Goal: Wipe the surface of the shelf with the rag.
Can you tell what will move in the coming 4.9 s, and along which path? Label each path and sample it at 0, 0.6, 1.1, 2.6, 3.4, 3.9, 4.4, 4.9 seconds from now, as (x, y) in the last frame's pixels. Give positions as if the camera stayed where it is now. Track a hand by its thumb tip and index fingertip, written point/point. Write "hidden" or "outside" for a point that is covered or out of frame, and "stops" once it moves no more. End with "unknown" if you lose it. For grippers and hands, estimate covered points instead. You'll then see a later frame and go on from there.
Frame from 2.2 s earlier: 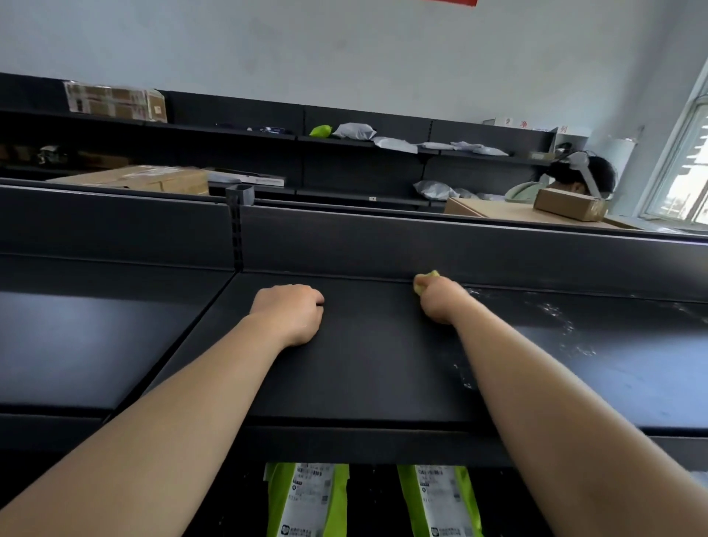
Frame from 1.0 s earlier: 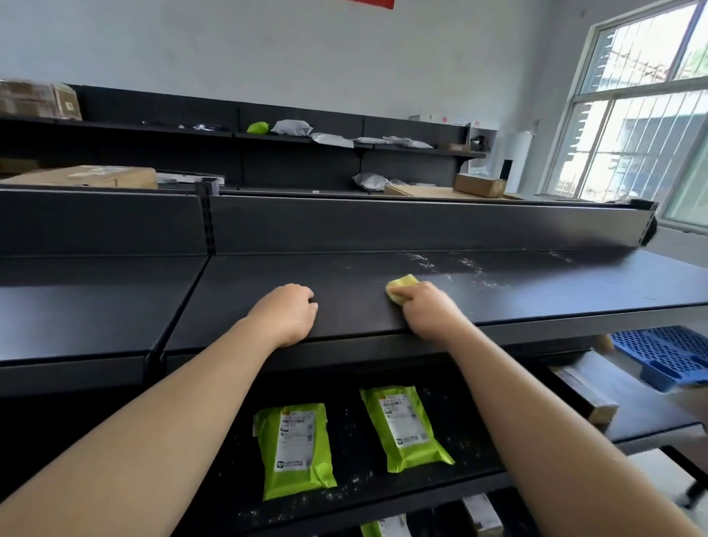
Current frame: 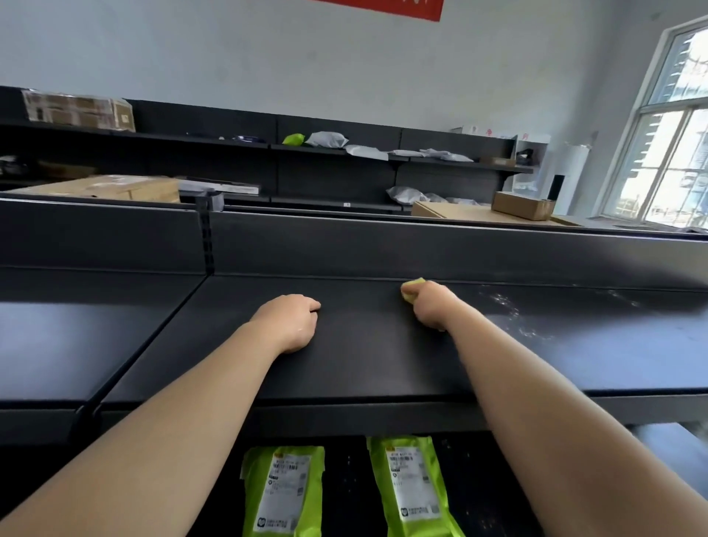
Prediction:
yellow rag: (413, 289) (266, 278) (235, 272) (413, 282) (385, 275) (478, 280) (473, 292) (449, 309)
left hand: (311, 306)/(318, 297) (226, 300)/(213, 292) (215, 296)/(216, 291) (390, 302)/(385, 293) (391, 299)/(386, 295) (401, 300)/(402, 293) (419, 310)/(412, 308) (420, 327)/(410, 333)
right hand: (424, 305)/(410, 304) (283, 290)/(254, 281) (250, 284)/(223, 270) (430, 296)/(410, 291) (396, 285)/(374, 277) (488, 284)/(472, 277) (491, 307)/(470, 300) (467, 316)/(446, 313)

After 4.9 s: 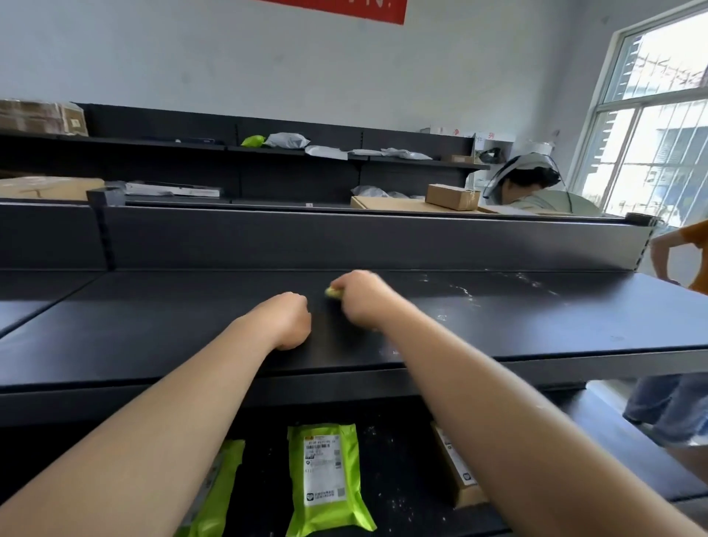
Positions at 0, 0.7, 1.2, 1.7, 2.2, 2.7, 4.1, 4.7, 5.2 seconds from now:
yellow rag: (333, 292) (371, 299) (435, 315) (334, 300) (399, 281) (419, 268) (449, 296) (455, 312) (574, 309)
left hand: (303, 311)/(299, 319) (284, 328)/(288, 339) (285, 334)/(287, 347) (300, 319)/(304, 316) (342, 303)/(346, 309) (377, 292)/(380, 289) (422, 315)/(414, 325) (420, 320)/(418, 334) (429, 329)/(430, 347)
right hand: (348, 298)/(333, 297) (388, 307)/(371, 298) (451, 337)/(425, 315) (357, 311)/(324, 305) (417, 293)/(397, 291) (432, 276)/(412, 266) (467, 316)/(446, 318) (465, 337)/(451, 332) (594, 329)/(566, 317)

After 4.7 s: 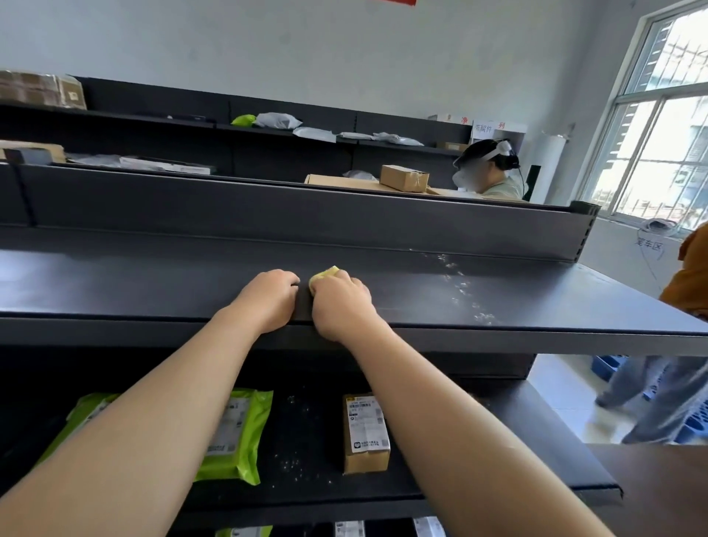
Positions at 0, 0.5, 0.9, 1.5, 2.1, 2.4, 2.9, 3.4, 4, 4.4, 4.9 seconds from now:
yellow rag: (322, 278) (459, 286) (393, 275) (394, 257) (353, 237) (347, 244) (446, 249) (447, 253) (452, 265) (530, 271) (456, 279)
left hand: (290, 285)/(293, 299) (295, 294)/(291, 310) (350, 281)/(343, 296) (358, 264)/(352, 263) (343, 261)/(334, 258) (340, 261)/(334, 262) (342, 264)/(345, 270) (398, 275)/(396, 276) (428, 283)/(424, 284) (427, 281)/(417, 281) (417, 295)/(406, 307)
right hand: (326, 303)/(319, 298) (472, 305)/(454, 294) (415, 286)/(385, 278) (414, 268)/(395, 267) (371, 250)/(350, 238) (366, 251)/(341, 239) (456, 258)/(446, 253) (463, 268)/(444, 262) (465, 284)/(449, 290) (546, 284)/(532, 284) (476, 305)/(451, 300)

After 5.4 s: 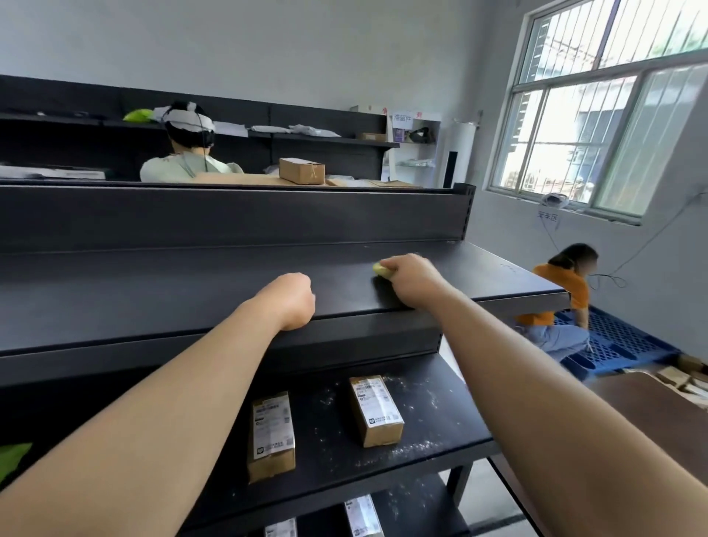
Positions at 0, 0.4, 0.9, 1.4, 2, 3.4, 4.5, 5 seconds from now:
yellow rag: (383, 269) (421, 270) (384, 254) (365, 247) (428, 238) (455, 249) (539, 263) (486, 254)
left hand: (302, 292)/(300, 302) (337, 286)/(331, 297) (357, 267)/(349, 271) (353, 262)/(343, 263) (368, 260)/(371, 260) (422, 266)/(418, 271) (425, 283)/(430, 293) (423, 287)/(427, 297)
right hand: (399, 276)/(381, 270) (431, 281)/(411, 275) (403, 260)/(380, 261) (383, 254)/(365, 257) (443, 245)/(428, 241) (472, 259)/(451, 260) (547, 270)/(535, 251) (486, 268)/(491, 280)

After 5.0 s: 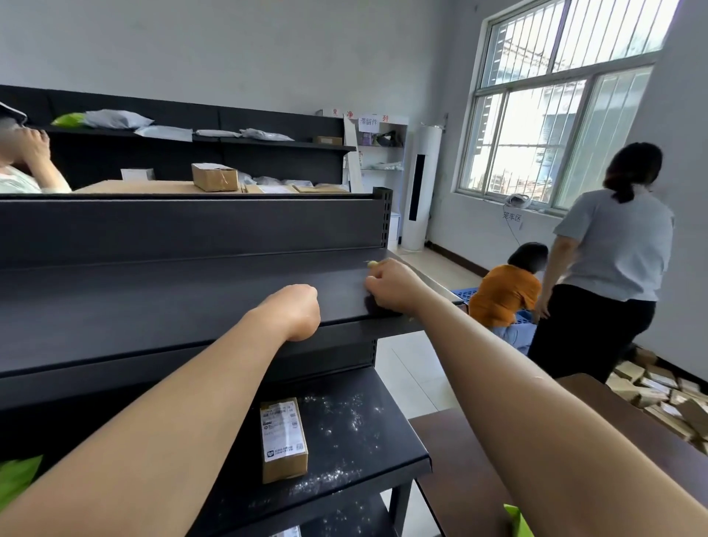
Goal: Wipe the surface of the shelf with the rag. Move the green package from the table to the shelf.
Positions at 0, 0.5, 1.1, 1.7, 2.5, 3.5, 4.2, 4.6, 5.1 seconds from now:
yellow rag: (373, 266) (379, 267) (339, 258) (348, 250) (358, 266) (336, 287) (398, 290) stops
left hand: (299, 306)/(304, 317) (313, 294)/(319, 301) (320, 274)/(320, 277) (329, 264)/(327, 265) (311, 291)/(309, 289) (282, 309)/(275, 326) (325, 303)/(325, 305) (444, 334)/(442, 318) (577, 477)/(569, 461)
right hand: (373, 281)/(378, 295) (373, 283)/(365, 280) (340, 262)/(334, 258) (351, 243)/(348, 239) (353, 278)/(351, 281) (346, 298)/(336, 296) (414, 276)/(413, 254) (541, 377)/(536, 351) outside/(676, 522)

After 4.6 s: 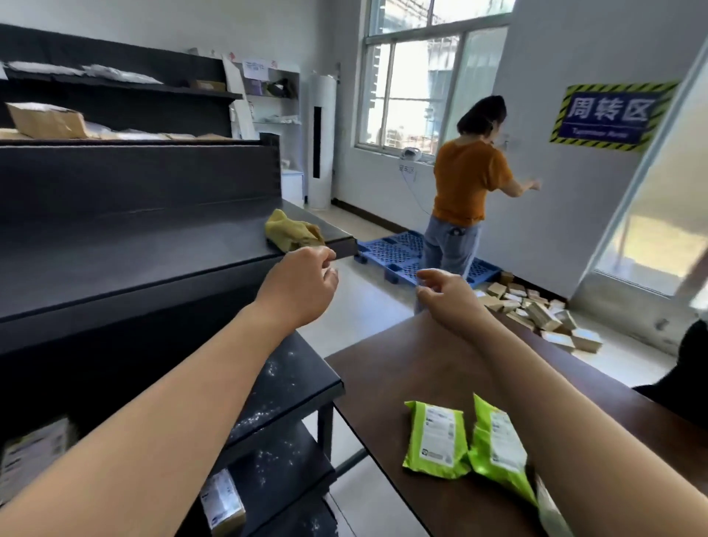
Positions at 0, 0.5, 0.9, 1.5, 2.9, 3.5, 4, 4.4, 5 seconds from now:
green package with white label: (437, 440) (437, 440) (437, 440) (441, 439) (436, 430) (323, 421) outside hidden hidden
green package with white label: (502, 447) (502, 447) (502, 447) (502, 447) (486, 431) (390, 389) (180, 473) outside hidden
left hand: (335, 261)/(334, 249) (447, 359)/(443, 350) (436, 414)/(440, 420) (420, 432)/(416, 434) (426, 413)/(410, 409) (303, 408)/(290, 407) outside unknown
right hand: (418, 288)/(415, 269) (513, 390)/(510, 375) (509, 434)/(502, 420) (462, 438)/(464, 421) (485, 431)/(508, 405) (390, 395)/(405, 354) (169, 495)/(202, 401) outside unknown

